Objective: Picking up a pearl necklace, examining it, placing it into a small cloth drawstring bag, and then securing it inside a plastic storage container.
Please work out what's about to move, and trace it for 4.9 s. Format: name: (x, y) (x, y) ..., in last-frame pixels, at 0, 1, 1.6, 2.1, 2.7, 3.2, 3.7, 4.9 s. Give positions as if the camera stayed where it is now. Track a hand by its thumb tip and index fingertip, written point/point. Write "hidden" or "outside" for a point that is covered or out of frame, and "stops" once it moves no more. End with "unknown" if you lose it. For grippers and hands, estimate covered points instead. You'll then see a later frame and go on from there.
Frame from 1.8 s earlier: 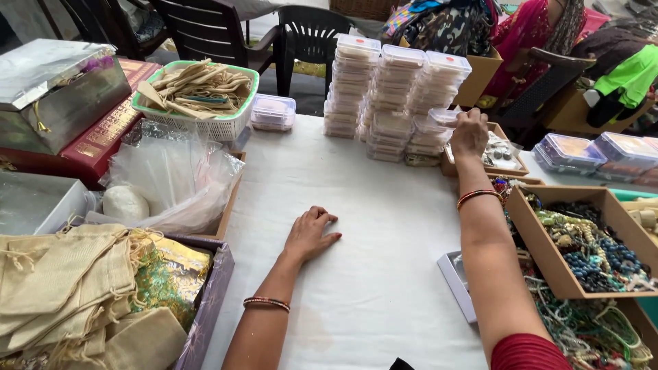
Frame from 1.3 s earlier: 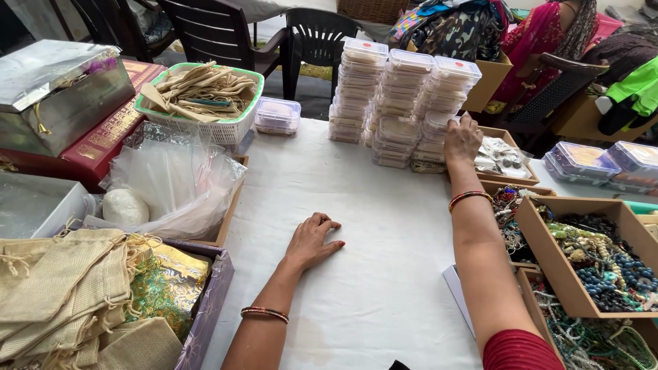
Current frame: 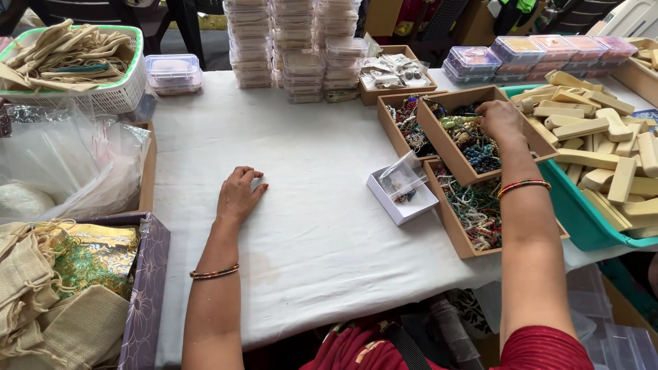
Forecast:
cream pearl necklace: hidden hidden (517, 133) (556, 67) (313, 122) (282, 166) (260, 181) (275, 167)
blue bead strand: hidden hidden hidden (516, 134) (416, 206) stops
left hand: (265, 186)/(260, 177) (266, 186)/(262, 179) (268, 186)/(266, 178) (269, 187)/(266, 179) (247, 173)/(243, 158) (250, 175)/(245, 172) (216, 181)/(220, 178) (259, 179)/(250, 158)
right hand: (475, 121)/(475, 111) (493, 152)/(496, 143) (521, 116)/(525, 114) outside/(604, 3) (378, 21)/(379, 18) (288, 160)/(286, 152) (287, 162)/(293, 165) (302, 156)/(306, 134)

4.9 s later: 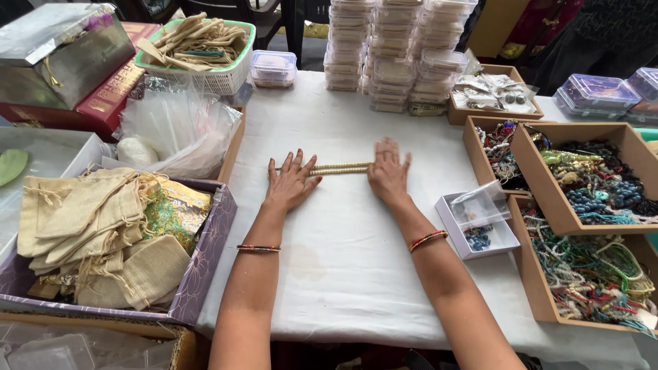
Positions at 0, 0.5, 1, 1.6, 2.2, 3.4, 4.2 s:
cream pearl necklace: (337, 169) (352, 169) (354, 168) (356, 167) (355, 167) (343, 167) (339, 167)
left hand: (321, 177)/(316, 156) (319, 179)/(323, 176) (314, 177)/(318, 176) (313, 178)/(317, 177) (312, 176)/(317, 175) (300, 167)/(302, 171) (285, 170)/(286, 168)
right hand: (366, 162)/(374, 142) (387, 161)/(393, 161) (365, 168)/(363, 163) (365, 167)/(364, 163) (365, 167)/(364, 163) (376, 164)/(390, 151) (378, 164)/(387, 162)

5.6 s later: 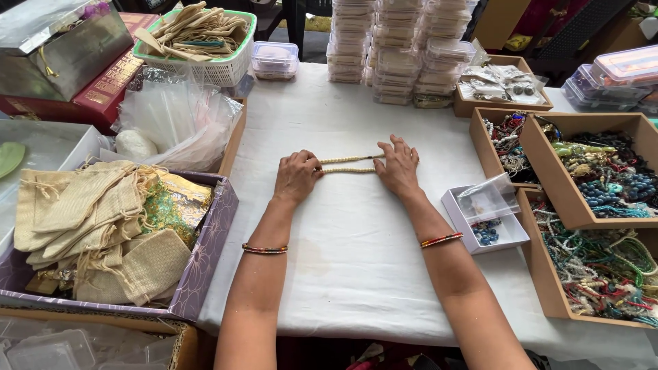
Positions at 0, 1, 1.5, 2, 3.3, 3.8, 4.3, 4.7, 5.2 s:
cream pearl necklace: (347, 164) (336, 161) (340, 163) (348, 164) (356, 163) (345, 171) (369, 174) (354, 177) (365, 158)
left hand: (322, 174)/(320, 169) (297, 164)/(303, 158) (301, 163)/(307, 163) (301, 165)/(305, 170) (307, 165)/(308, 167) (301, 168)/(294, 160) (329, 156)/(334, 154) (332, 160)/(316, 170) (308, 142)/(319, 142)
right hand: (375, 162)/(381, 144) (364, 159)/(370, 150) (364, 160)/(370, 153) (362, 164)/(369, 154) (393, 159)/(403, 164) (379, 163)/(381, 161) (342, 181)/(342, 150) (385, 154)/(377, 141) (429, 133)/(433, 134)

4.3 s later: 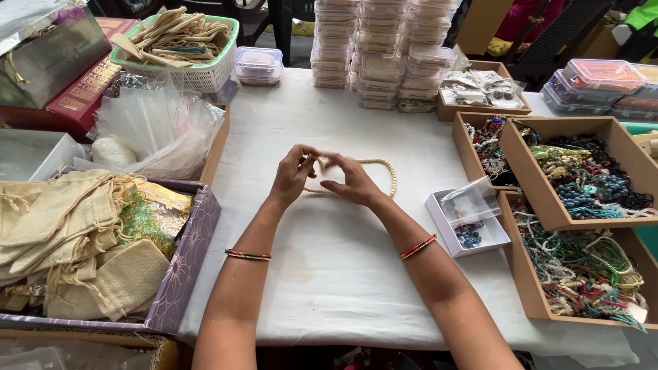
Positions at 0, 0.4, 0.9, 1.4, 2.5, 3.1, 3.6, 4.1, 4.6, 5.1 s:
cream pearl necklace: (352, 175) (337, 178) (347, 159) (331, 167) (341, 175) (340, 171) (336, 173) (347, 163) (335, 177) (333, 172)
left hand: (312, 158)/(316, 156) (315, 162)/(300, 171) (290, 144)/(301, 143) (291, 137)/(300, 146) (344, 170)/(341, 150) (327, 156)/(332, 142) (336, 160)/(333, 153) (303, 144)/(304, 155) (313, 146)/(324, 140) (313, 144)/(332, 148)
right hand: (325, 182)/(325, 152) (365, 155)/(358, 143) (410, 134)/(414, 135) (348, 155)/(349, 156) (345, 155)/(346, 151) (351, 162)/(348, 154) (341, 162)/(340, 157) (403, 131)/(400, 130) (329, 177)/(333, 171) (341, 159)/(341, 159)

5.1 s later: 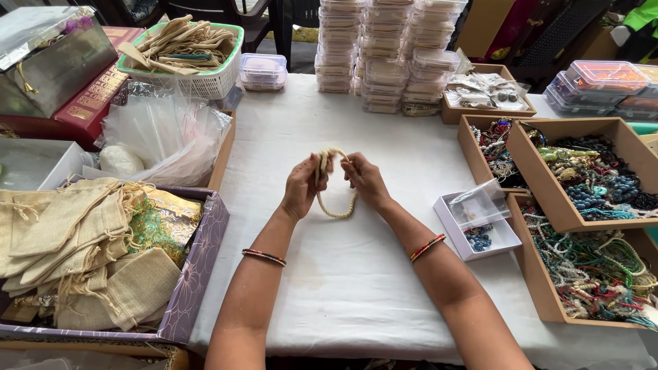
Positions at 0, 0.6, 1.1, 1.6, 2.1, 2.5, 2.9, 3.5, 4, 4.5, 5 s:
cream pearl necklace: (333, 180) (331, 181) (331, 187) (312, 175) (330, 182) (329, 175) (322, 174) (303, 168) (308, 164) (320, 170) (305, 169)
left hand: (313, 152)/(332, 155) (317, 155)/(325, 154) (333, 173)/(335, 175) (305, 152)/(311, 142) (334, 173)/(334, 177) (332, 170)/(333, 173) (312, 155)/(322, 163) (295, 152)/(305, 163) (316, 159)/(312, 164) (326, 167)/(320, 168) (298, 153)/(299, 164)
right hand: (341, 167)/(341, 166) (342, 168)/(343, 161) (340, 169)/(339, 164) (325, 189)/(326, 183) (342, 161)/(347, 159) (331, 178)/(331, 159) (327, 179)/(335, 163) (328, 179)/(319, 177) (318, 194)/(312, 190) (347, 162)/(344, 160) (333, 174)/(332, 170)

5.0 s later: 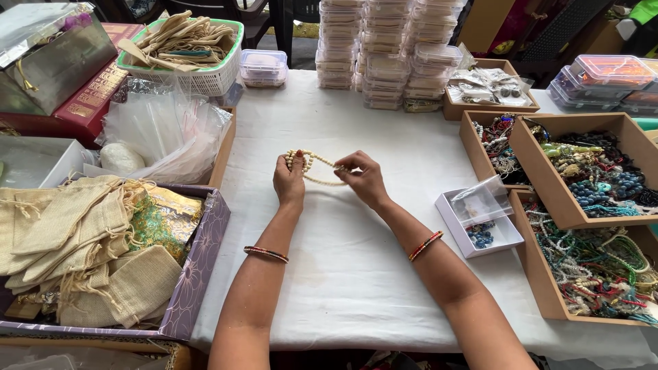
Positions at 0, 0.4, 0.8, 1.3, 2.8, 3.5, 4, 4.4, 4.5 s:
cream pearl necklace: (307, 165) (313, 163) (331, 171) (329, 171) (330, 173) (327, 173) (323, 175) stops
left hand: (300, 149)/(301, 160) (320, 155)/(311, 159) (327, 160)/(330, 168) (335, 166)/(332, 166) (328, 162)/(329, 162) (323, 161)/(326, 154) (317, 159)/(325, 152) stops
right hand: (336, 170)/(335, 166) (318, 186)/(316, 185) (325, 179)/(328, 161) (341, 162)/(336, 152) (338, 163)/(337, 159) (331, 169)/(323, 158) (326, 171)/(317, 154) (325, 169)/(321, 147) (323, 169)/(320, 146)

